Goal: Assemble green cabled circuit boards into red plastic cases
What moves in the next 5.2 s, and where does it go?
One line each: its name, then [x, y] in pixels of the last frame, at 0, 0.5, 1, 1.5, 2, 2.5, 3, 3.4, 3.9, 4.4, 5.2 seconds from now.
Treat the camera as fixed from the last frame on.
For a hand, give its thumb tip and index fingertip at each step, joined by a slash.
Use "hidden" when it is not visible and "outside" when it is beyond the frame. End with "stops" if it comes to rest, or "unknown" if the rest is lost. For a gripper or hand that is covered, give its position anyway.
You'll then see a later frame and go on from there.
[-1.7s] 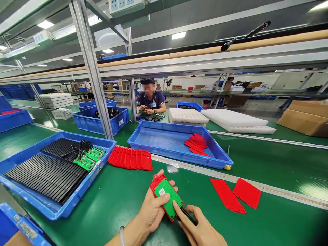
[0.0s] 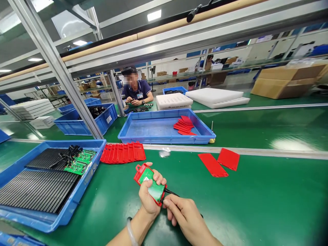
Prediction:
red plastic case base: [143, 174] [140, 175] [145, 174] [141, 175] [140, 176] [139, 173] [143, 174] [143, 174] [140, 173] [145, 173] [159, 172]
green circuit board with cables: [152, 185] [150, 186] [153, 186] [151, 187] [149, 188] [149, 185] [153, 187] [152, 187] [149, 187] [153, 186] [162, 177]
left hand: [151, 180]/[149, 168] [147, 180]/[147, 168] [153, 178]/[150, 167] [148, 179]/[148, 169] [148, 182]/[148, 170] [146, 175]/[147, 168] [149, 178]/[150, 170] [149, 179]/[149, 171] [145, 179]/[148, 168] [149, 180]/[153, 169] [163, 176]/[165, 177]
right hand: [164, 198]/[166, 215] [161, 197]/[161, 216] [167, 204]/[167, 210] [159, 202]/[163, 221] [160, 202]/[161, 219] [164, 205]/[163, 207] [167, 194]/[167, 206] [170, 200]/[169, 206] [167, 196]/[167, 211] [164, 194]/[162, 207] [168, 194]/[165, 183]

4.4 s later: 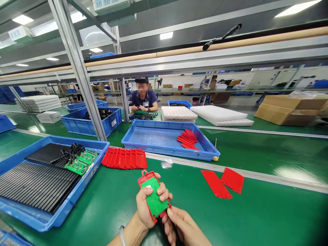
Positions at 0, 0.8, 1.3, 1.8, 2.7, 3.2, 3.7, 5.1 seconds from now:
red plastic case base: [148, 181] [161, 183] [164, 185] [166, 184] [163, 187] [166, 194] [166, 190] [165, 189]
green circuit board with cables: [155, 197] [164, 189] [166, 191] [167, 189] [163, 191] [166, 197] [167, 194] [166, 192]
red plastic case lid: [216, 184] [216, 184] [216, 184] [216, 184] [204, 180] [181, 191] [191, 195] [191, 191]
left hand: [152, 189]/[157, 179] [166, 187]/[167, 189] [170, 190]/[170, 191] [172, 189]/[171, 190] [165, 189]/[167, 186] [167, 188]/[172, 190] [167, 188]/[171, 186] [167, 187]/[170, 186]
right hand: [166, 207]/[162, 221] [170, 207]/[166, 196] [171, 200]/[169, 204] [172, 197]/[171, 202] [209, 180]/[207, 183] [186, 190]/[182, 192] [192, 197]/[187, 188] [197, 184]/[193, 190]

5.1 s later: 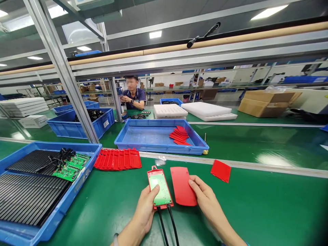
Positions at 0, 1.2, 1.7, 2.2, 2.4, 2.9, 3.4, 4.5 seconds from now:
red plastic case base: [159, 187] [168, 197] [168, 197] [170, 199] [173, 200] [179, 200] [165, 198] [167, 200]
red plastic case lid: [183, 186] [170, 197] [171, 196] [170, 198] [173, 199] [181, 198] [175, 197] [173, 197]
left hand: [161, 184]/[164, 183] [161, 187]/[173, 194] [162, 186]/[175, 195] [168, 192]/[174, 194] [169, 195]/[174, 192] [172, 208]/[173, 185] [165, 201]/[164, 195] [166, 197]/[166, 196]
right hand: [188, 179]/[186, 185] [176, 190]/[172, 182] [178, 188]/[174, 179] [176, 190]/[174, 182] [177, 191]/[168, 188] [180, 189]/[177, 194] [182, 196]/[171, 188] [173, 206]/[172, 201]

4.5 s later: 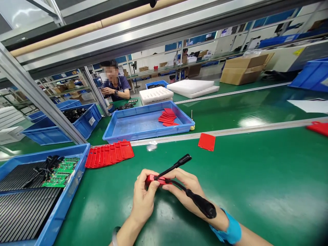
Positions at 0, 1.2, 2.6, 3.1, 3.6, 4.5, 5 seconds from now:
red plastic case base: [158, 181] [155, 186] hidden hidden hidden [248, 144] [248, 144]
red plastic case lid: [159, 178] [156, 184] hidden hidden hidden [248, 143] [248, 143]
green circuit board with cables: hidden hidden hidden hidden [25, 143] [140, 173] [135, 173]
green circuit board with cables: hidden hidden hidden hidden [38, 143] [153, 169] [149, 168]
left hand: [156, 179]/[157, 177] [150, 171]/[153, 168] [115, 161]/[109, 147] [68, 163]/[66, 161] [32, 155]/[30, 151] [144, 168]/[147, 168] [140, 167]/[144, 168]

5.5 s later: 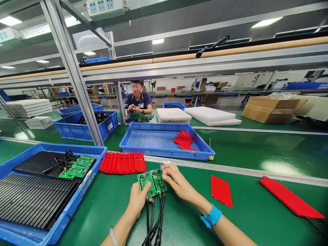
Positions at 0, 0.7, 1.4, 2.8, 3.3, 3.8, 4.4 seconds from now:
green circuit board with cables: [146, 184] [144, 185] [144, 185] [144, 185] [142, 183] [140, 188] [97, 203]
green circuit board with cables: [159, 182] [154, 187] [153, 187] [156, 183] [157, 179] [160, 187] [191, 184]
left hand: [152, 181]/[153, 185] [152, 181]/[151, 187] [152, 182]/[151, 188] [151, 180]/[151, 186] [147, 176]/[151, 179] [145, 182]/[145, 183] [137, 162]/[134, 156]
right hand: [165, 172]/[165, 176] [150, 175]/[147, 173] [151, 174]/[149, 176] [152, 171]/[153, 176] [162, 167]/[163, 181] [167, 183]/[162, 201] [192, 195]/[185, 189]

